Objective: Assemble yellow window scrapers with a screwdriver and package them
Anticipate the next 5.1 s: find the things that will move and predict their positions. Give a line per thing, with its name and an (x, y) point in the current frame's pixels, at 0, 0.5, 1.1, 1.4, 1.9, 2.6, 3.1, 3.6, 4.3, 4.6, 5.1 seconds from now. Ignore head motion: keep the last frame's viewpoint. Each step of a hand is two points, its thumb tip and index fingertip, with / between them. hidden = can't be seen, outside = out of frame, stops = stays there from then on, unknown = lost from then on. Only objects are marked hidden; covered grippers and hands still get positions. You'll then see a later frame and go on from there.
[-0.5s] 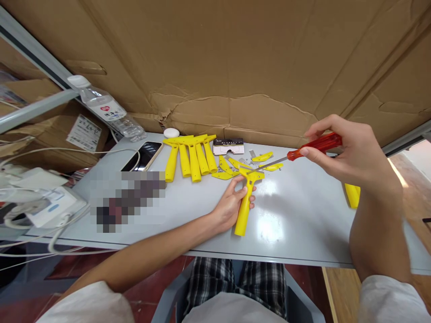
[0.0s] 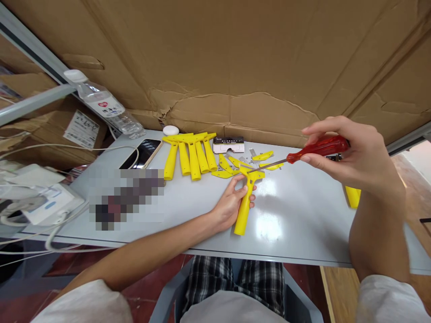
right hand: (299, 158)/(302, 138) (300, 160)/(302, 141) (304, 164)/(302, 141) (296, 161)/(304, 138) (298, 162)/(304, 138) (301, 163)/(305, 132) (300, 162)/(304, 136) (301, 163)/(303, 137) (304, 154)/(307, 142) (311, 170)/(304, 143) (296, 158)/(306, 148)

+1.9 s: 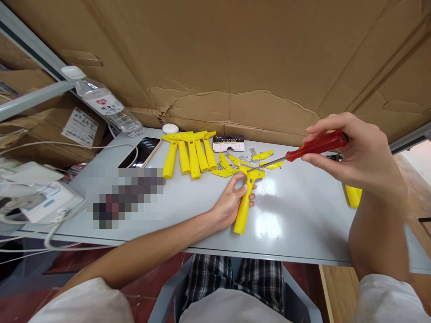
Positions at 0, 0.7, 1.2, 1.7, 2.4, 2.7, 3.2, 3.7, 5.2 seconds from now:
red-handled screwdriver: (305, 151) (304, 153) (306, 155) (304, 154) (308, 155) (308, 160) (306, 154) (333, 160) (297, 169)
yellow window scraper: (245, 200) (244, 200) (245, 200) (245, 201) (245, 201) (246, 201) (246, 201) (252, 203) (255, 203)
left hand: (253, 184)/(245, 177) (254, 184)/(246, 177) (254, 184)/(246, 177) (254, 184)/(246, 177) (254, 185)/(246, 178) (255, 185)/(246, 178) (255, 185)/(245, 177) (263, 192)/(257, 177) (257, 190)/(257, 186)
right hand: (298, 161)/(306, 136) (302, 161)/(306, 130) (301, 161)/(305, 134) (302, 162)/(305, 135) (305, 153)/(308, 141) (312, 169)/(305, 141) (297, 157)/(307, 146) (334, 162)/(345, 161) (300, 177)/(297, 171)

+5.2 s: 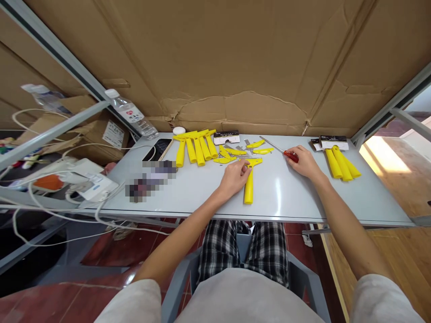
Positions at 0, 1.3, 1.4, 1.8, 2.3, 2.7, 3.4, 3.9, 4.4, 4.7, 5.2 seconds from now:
black and white packaging card: (226, 137) (226, 137) (226, 137) (226, 137) (226, 137) (226, 137) (226, 137) (226, 137) (228, 136) (227, 135) (248, 140)
left hand: (250, 170)/(250, 167) (230, 183)/(232, 179) (231, 184)/(233, 178) (233, 189)/(234, 175) (233, 188)/(234, 173) (232, 185)/(235, 171) (227, 175)/(229, 169) (222, 143)/(224, 135) (218, 140)/(221, 142) (216, 136)/(223, 132) (230, 144)/(238, 141)
right hand: (288, 159)/(285, 154) (261, 181)/(261, 170) (261, 182)/(263, 169) (261, 182)/(265, 169) unknown

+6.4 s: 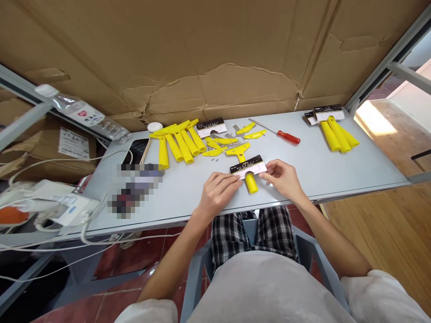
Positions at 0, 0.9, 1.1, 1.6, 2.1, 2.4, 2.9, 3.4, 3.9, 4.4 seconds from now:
yellow window scraper: (244, 167) (244, 167) (245, 165) (249, 169) (250, 170) (248, 170) (250, 170) (254, 178) (257, 181) (252, 174)
black and white packaging card: (248, 167) (264, 174) (262, 182) (260, 198) (256, 189) (253, 186) (257, 182) (254, 172) (246, 160) (244, 153)
left hand: (236, 184)/(243, 184) (239, 181)/(240, 178) (239, 180)/(244, 181) (245, 176)/(254, 172) (248, 182)/(258, 177) (247, 185)/(256, 182) (241, 187)/(248, 177) (248, 184)/(254, 175) (242, 168)/(242, 159) (234, 170)/(230, 151)
right hand: (256, 177)/(265, 170) (279, 181)/(281, 181) (277, 188)/(280, 188) (277, 201)/(279, 203) (271, 191)/(274, 194) (268, 189)/(273, 191) (269, 192)/(271, 185) (266, 199)/(263, 191) (270, 207)/(266, 198) (268, 187)/(268, 175)

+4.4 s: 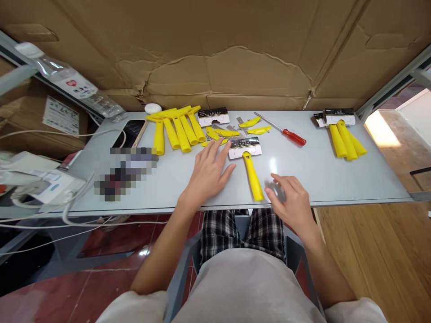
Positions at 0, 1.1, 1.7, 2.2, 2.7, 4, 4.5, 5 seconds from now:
yellow window scraper: (251, 171) (251, 171) (251, 171) (251, 168) (266, 158) (338, 119) (333, 129) (331, 131)
black and white packaging card: (244, 147) (244, 147) (244, 147) (244, 150) (254, 145) (339, 105) (335, 114) (333, 115)
left hand: (233, 165)/(231, 144) (227, 177)/(222, 159) (221, 171)/(220, 155) stops
right hand: (266, 187)/(268, 174) (259, 178)/(264, 159) (258, 167)/(263, 151) (241, 168)/(248, 159) (267, 165)/(259, 152) (334, 122)/(336, 110) (327, 130)/(331, 120) (327, 133)/(335, 127)

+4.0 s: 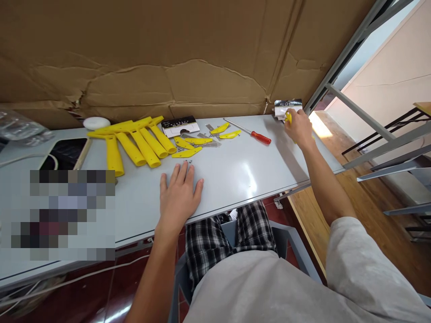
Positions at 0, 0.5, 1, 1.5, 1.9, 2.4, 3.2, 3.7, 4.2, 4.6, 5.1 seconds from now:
yellow window scraper: (290, 119) (288, 127) (287, 129) (288, 133) stops
black and white packaging card: (288, 109) (287, 116) (286, 117) (283, 118) stops
yellow scraper handle: (143, 145) (143, 145) (143, 145) (143, 145) (143, 145) (139, 143) (224, 174) stops
left hand: (200, 180)/(195, 165) (200, 180)/(195, 165) (200, 180)/(195, 165) (200, 180)/(195, 165) (174, 167)/(170, 162) (158, 158)/(154, 151) (227, 199)/(228, 191) (210, 162)/(209, 156) (201, 157)/(201, 158) (214, 169)/(213, 174) (215, 176)/(220, 174)
right hand: (288, 121)/(287, 112) (284, 128)/(286, 121) (285, 131)/(290, 125) (241, 154)/(239, 146) (230, 168)/(225, 161) (230, 168)/(226, 161) (237, 162)/(233, 162) (231, 157)/(229, 153) (228, 155)/(225, 152) (227, 155)/(225, 152) (236, 146)/(233, 145)

